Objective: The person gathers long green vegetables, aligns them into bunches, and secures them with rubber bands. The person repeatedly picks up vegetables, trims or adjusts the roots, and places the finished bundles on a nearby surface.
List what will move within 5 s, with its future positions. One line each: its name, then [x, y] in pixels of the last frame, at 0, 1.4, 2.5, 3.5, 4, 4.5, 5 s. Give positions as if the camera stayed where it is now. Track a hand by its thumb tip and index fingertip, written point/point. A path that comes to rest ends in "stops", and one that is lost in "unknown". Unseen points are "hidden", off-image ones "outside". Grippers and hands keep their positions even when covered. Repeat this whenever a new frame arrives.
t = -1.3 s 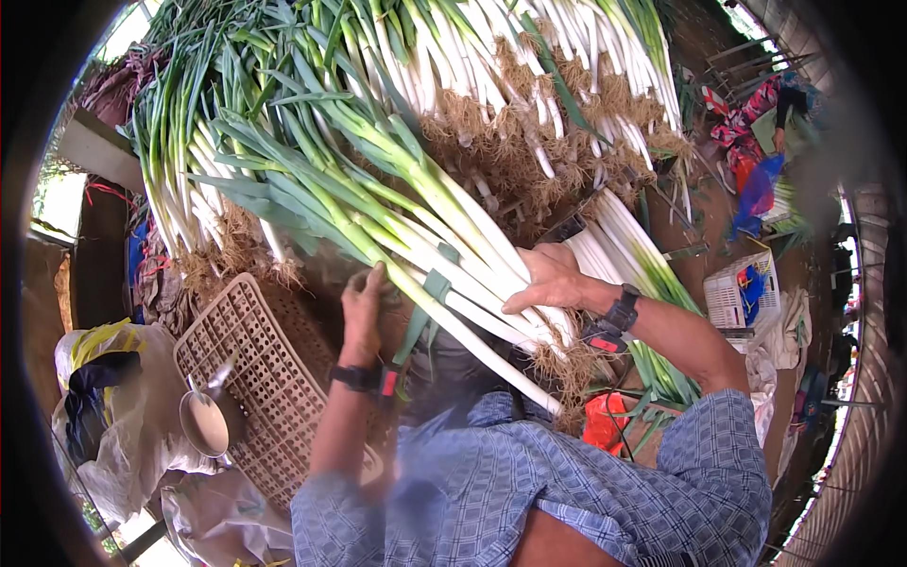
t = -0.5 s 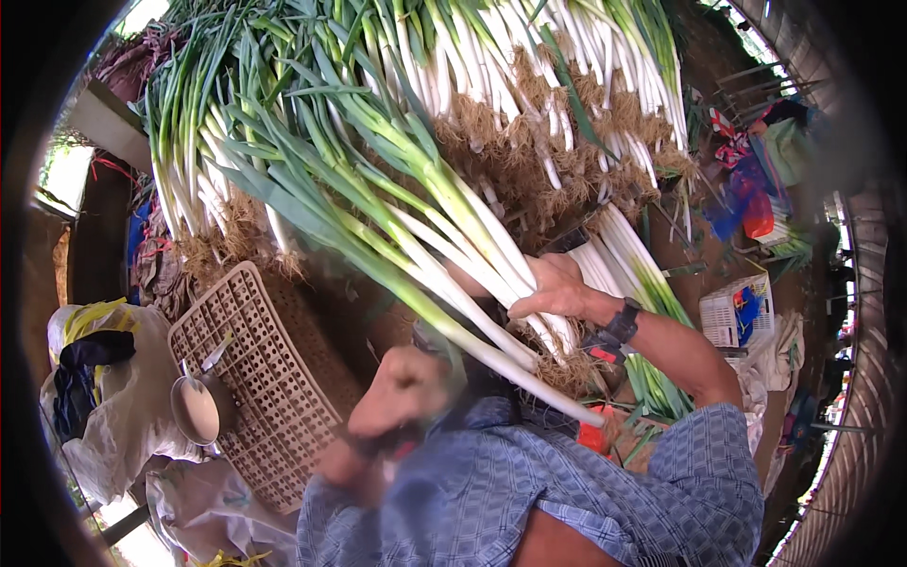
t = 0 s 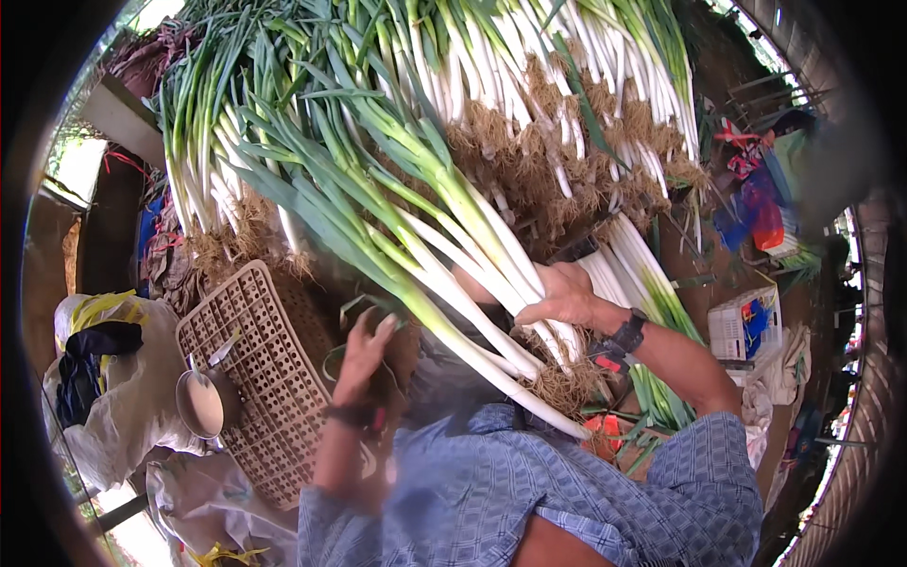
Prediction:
bunch of long green onions: [414, 238] [435, 245] [549, 349] [518, 398] [514, 394] stops
left hand: [390, 315]/[386, 309] [401, 249]/[436, 229] [555, 372]/[579, 366] [471, 358]/[468, 351] [459, 357]/[455, 342] [375, 292]/[364, 270] [360, 254]/[364, 242]
right hand: [514, 321]/[505, 279] [501, 358]/[514, 292] [463, 381]/[457, 351] [507, 355]/[514, 321] [444, 323]/[446, 308] [508, 320]/[520, 309] [475, 375]/[480, 338]

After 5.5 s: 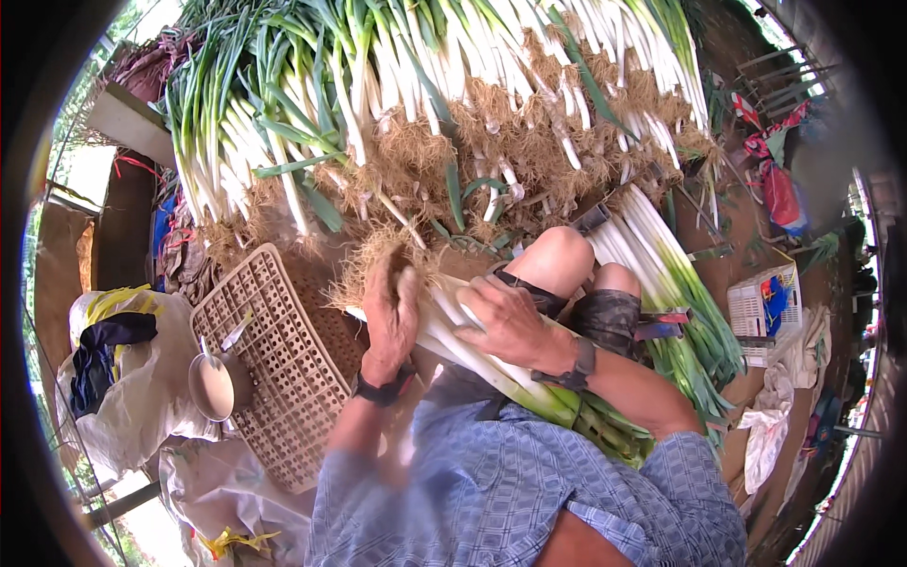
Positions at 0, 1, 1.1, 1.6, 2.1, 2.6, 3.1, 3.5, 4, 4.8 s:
bunch of long green onions: [524, 376] [532, 367] [529, 370] [532, 377] [524, 359] [520, 363] [527, 360] [556, 362] [563, 350] [613, 345]
left hand: [418, 274]/[403, 247] [328, 265]/[337, 246] [382, 302]/[363, 282] [417, 309]/[395, 284] [371, 268]/[369, 260] [326, 206]/[306, 178] [422, 314]/[439, 295] [445, 275]/[461, 260] [518, 252]/[519, 233] [627, 248]/[605, 220]
right hand: [462, 330]/[463, 297] [505, 375]/[519, 299] [507, 371]/[522, 298] [505, 376]/[517, 305] [500, 395]/[497, 325] [503, 398]/[504, 331] [501, 376]/[498, 337] [498, 341]/[501, 287] [528, 374]/[576, 306] [589, 351]/[624, 314]

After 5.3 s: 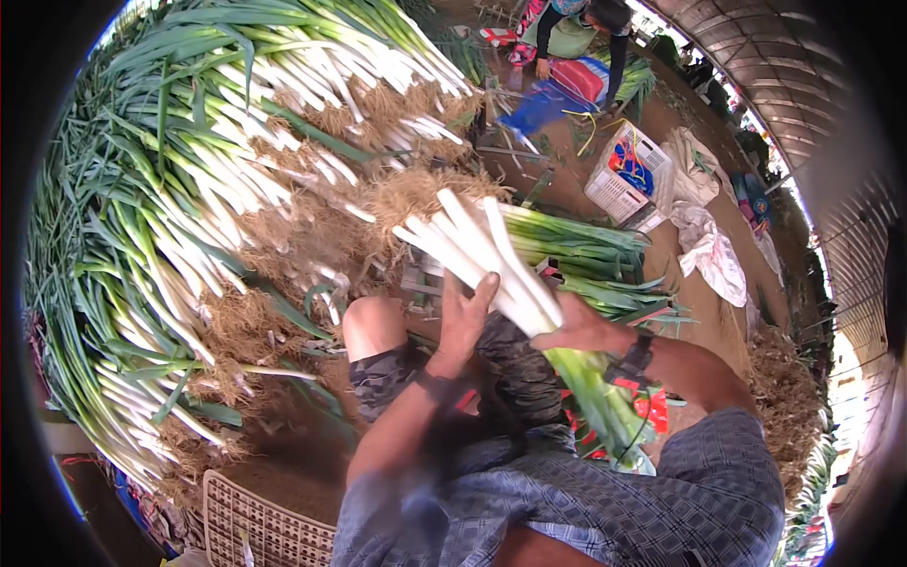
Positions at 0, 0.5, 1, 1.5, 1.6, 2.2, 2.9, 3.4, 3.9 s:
bunch of long green onions: [550, 326] [641, 211] [537, 259] [528, 251] [529, 249] [516, 250] [502, 248] stops
left hand: [492, 270]/[473, 254] [486, 273]/[475, 255] [482, 286]/[474, 264] [482, 285]/[475, 262] [480, 283]/[472, 262] [494, 278]/[494, 268] [509, 284]/[503, 277] [522, 282]/[499, 285] [260, 330]/[263, 316]
right hand: [537, 345]/[526, 306] [621, 219]/[615, 194] [526, 271]/[519, 244] [515, 273]/[501, 237] [505, 267]/[494, 235] [468, 253]/[468, 239] [437, 244]/[443, 229] [441, 240]/[448, 234] [469, 300]/[461, 281]

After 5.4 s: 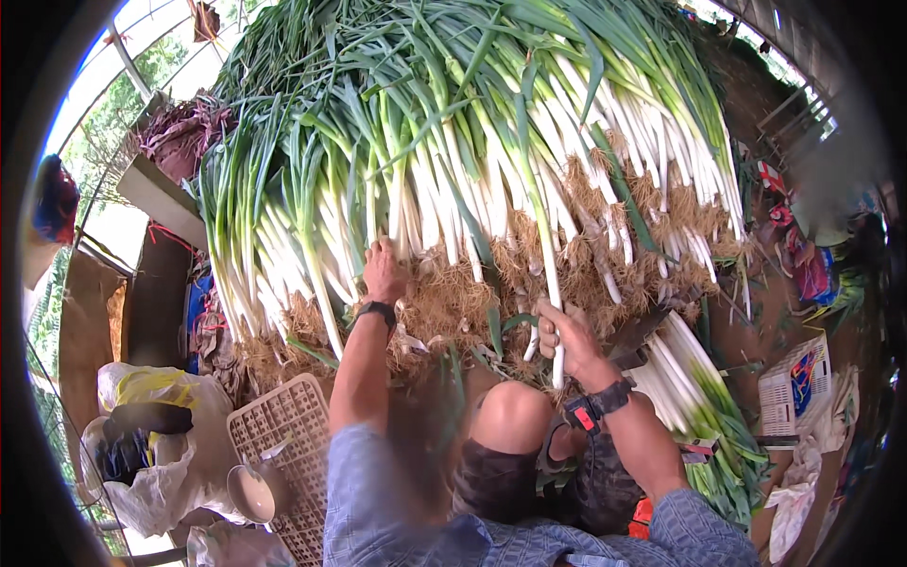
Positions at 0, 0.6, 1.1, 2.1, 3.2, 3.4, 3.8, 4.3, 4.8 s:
single green onion: [534, 191] [543, 207] [540, 204] [538, 213] [532, 207] [531, 208] [523, 221] [514, 226] [513, 225]
long flat green leaf: hidden hidden hidden [289, 248] [316, 242] stops
left hand: [403, 261]/[391, 242] [417, 250]/[411, 257] [386, 240]/[347, 221] [311, 262]/[304, 267] [306, 283]/[282, 291] [292, 298]/[273, 307] [268, 309]/[248, 313] [242, 298]/[224, 306] [253, 291]/[239, 290]
right hand: [539, 302]/[540, 310] [546, 303]/[545, 308] [546, 308]/[542, 307] [544, 316]/[541, 317] [541, 322]/[540, 322] [533, 321]/[531, 322] [519, 311]/[522, 310] [511, 340]/[511, 347] [510, 346]/[510, 349]

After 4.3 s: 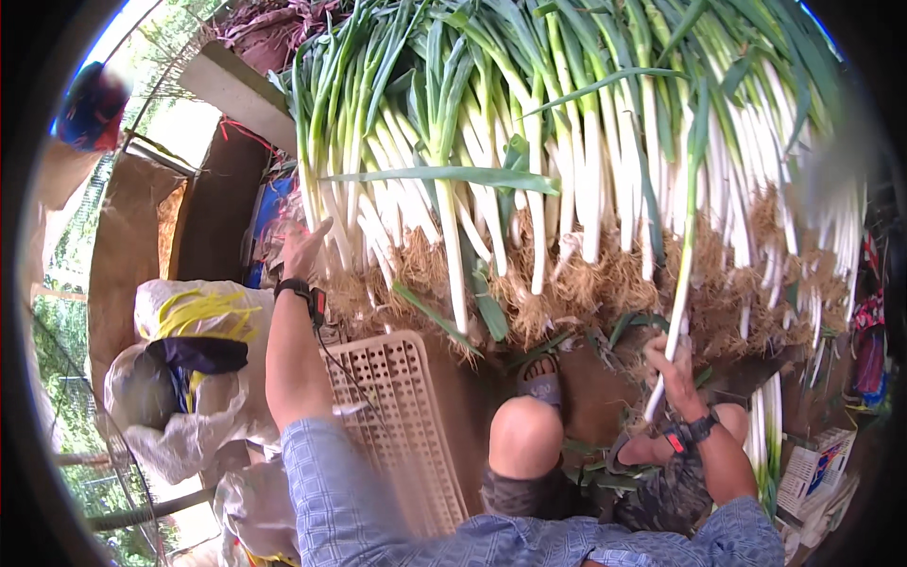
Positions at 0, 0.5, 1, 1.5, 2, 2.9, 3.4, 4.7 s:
bunch of long green onions: [326, 170] [327, 172] [335, 162] [370, 142] [470, 184] [516, 285] [555, 313] hidden
single green onion: [690, 227] [678, 217] [674, 228] [673, 225] [720, 230] hidden hidden hidden
left hand: [329, 219]/[302, 224] [346, 213]/[325, 207] [352, 204]/[347, 206] [390, 178]/[391, 191] [513, 216]/[519, 213] [582, 339]/[603, 327] [597, 356]/[621, 349] unknown
right hand: [651, 350]/[648, 356] [641, 351]/[640, 353] [646, 351]/[644, 353] [654, 350]/[649, 349] [702, 351]/[693, 327] [590, 405]/[601, 330] [641, 445]/[633, 394] [672, 539]/[716, 493]

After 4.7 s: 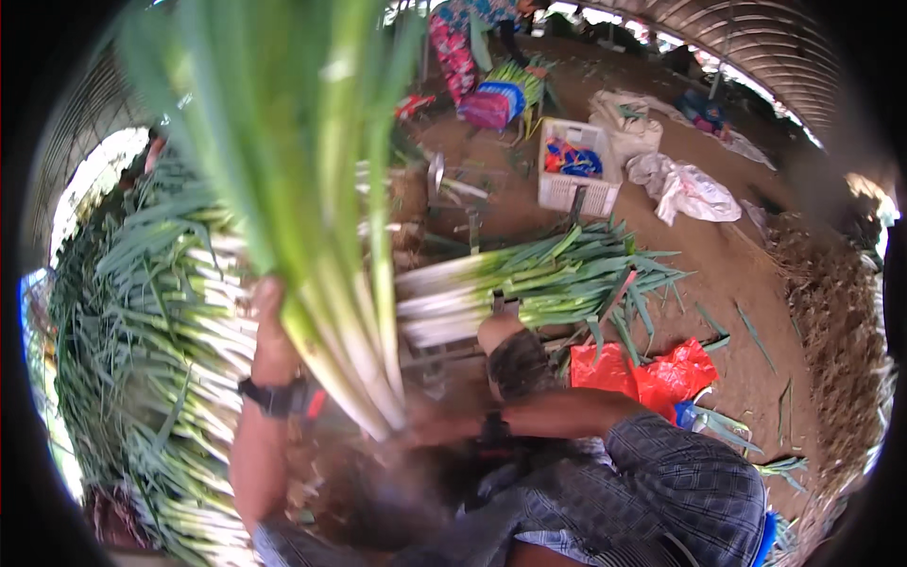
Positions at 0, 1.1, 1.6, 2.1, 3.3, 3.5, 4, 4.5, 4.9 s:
bunch of long green onions: [319, 255] [462, 422] [459, 429] [466, 427] [465, 440] [463, 433] [474, 420] stops
single thick green onion: hidden [466, 380] [477, 289] [500, 349] [498, 356] [497, 304] [529, 181] [505, 294] [504, 300]
left hand: [261, 279]/[304, 247] [462, 451]/[449, 408] [437, 444]/[431, 422] [448, 443]/[444, 424] [497, 469]/[498, 454] [484, 466]/[486, 449] [487, 452]/[483, 428] [481, 424]/[475, 407] [481, 421]/[475, 408]
right hand: [381, 455]/[359, 410] [508, 376]/[510, 365] [535, 307]/[541, 304] [553, 347]/[547, 340] [522, 358]/[515, 344] [522, 313]/[522, 303] [536, 191]/[531, 179] [504, 298]/[501, 294] [514, 301]/[503, 299]

